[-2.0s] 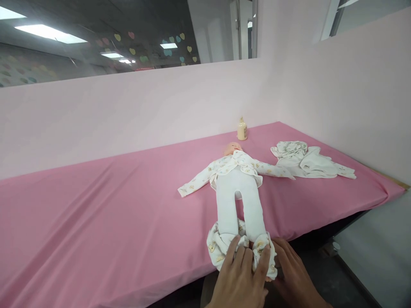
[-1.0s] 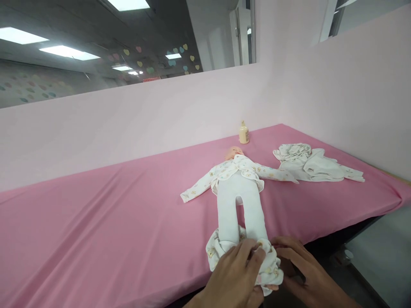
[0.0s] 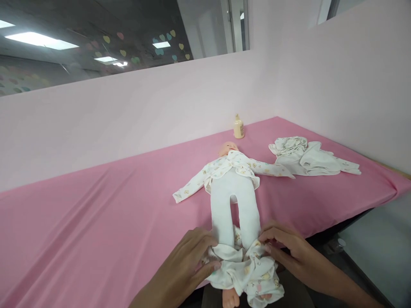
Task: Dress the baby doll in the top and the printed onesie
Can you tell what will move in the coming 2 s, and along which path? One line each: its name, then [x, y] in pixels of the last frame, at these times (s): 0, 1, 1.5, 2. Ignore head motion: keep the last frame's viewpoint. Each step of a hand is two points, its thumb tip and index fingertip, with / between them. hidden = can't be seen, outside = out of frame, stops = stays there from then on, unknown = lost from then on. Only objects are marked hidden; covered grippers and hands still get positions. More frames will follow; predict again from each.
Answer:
white printed baby pants: [244, 270] [240, 257] [237, 257] [234, 259]
left hand: [216, 264]/[220, 252] [213, 225]/[209, 234] [214, 223]/[207, 228] [209, 223]/[208, 231]
right hand: [268, 246]/[260, 247] [259, 222]/[258, 224] [225, 214]/[232, 221] [211, 233]/[223, 227]

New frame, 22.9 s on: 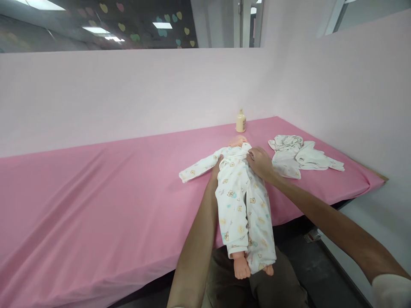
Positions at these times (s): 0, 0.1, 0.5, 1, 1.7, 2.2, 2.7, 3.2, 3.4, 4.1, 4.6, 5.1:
white printed baby pants: [243, 208] [242, 208] [245, 211] [243, 208] [243, 213] [246, 217] [246, 217] [244, 217] stops
left hand: [225, 154]/[236, 158] [226, 158]/[231, 161] [229, 170]/[224, 166] [225, 163]/[221, 155] [217, 168]/[217, 164] [218, 178]/[220, 175] [227, 166]/[226, 168] [208, 178]/[211, 169] [211, 186]/[211, 176] [209, 184]/[211, 180] [214, 188]/[215, 175] [213, 188]/[215, 178]
right hand: [249, 156]/[247, 157] [251, 157]/[247, 157] [259, 164]/[254, 164] [266, 165]/[259, 162] [264, 176]/[258, 173] [260, 179]/[254, 177] [257, 179]/[255, 178] [259, 178]/[258, 182] [260, 178]/[258, 182] [260, 179]/[259, 184] [261, 179]/[259, 184] [263, 180]/[258, 182]

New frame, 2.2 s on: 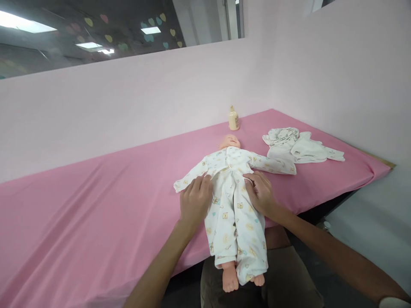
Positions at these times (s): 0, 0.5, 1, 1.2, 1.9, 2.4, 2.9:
left hand: [206, 184]/[208, 179] [214, 169]/[215, 171] [197, 184]/[200, 173] [201, 191]/[201, 181] [196, 190]/[199, 186] [204, 193]/[204, 179] [203, 194]/[204, 183]
right hand: [249, 181]/[243, 179] [246, 181]/[244, 179] [248, 179]/[248, 184] stops

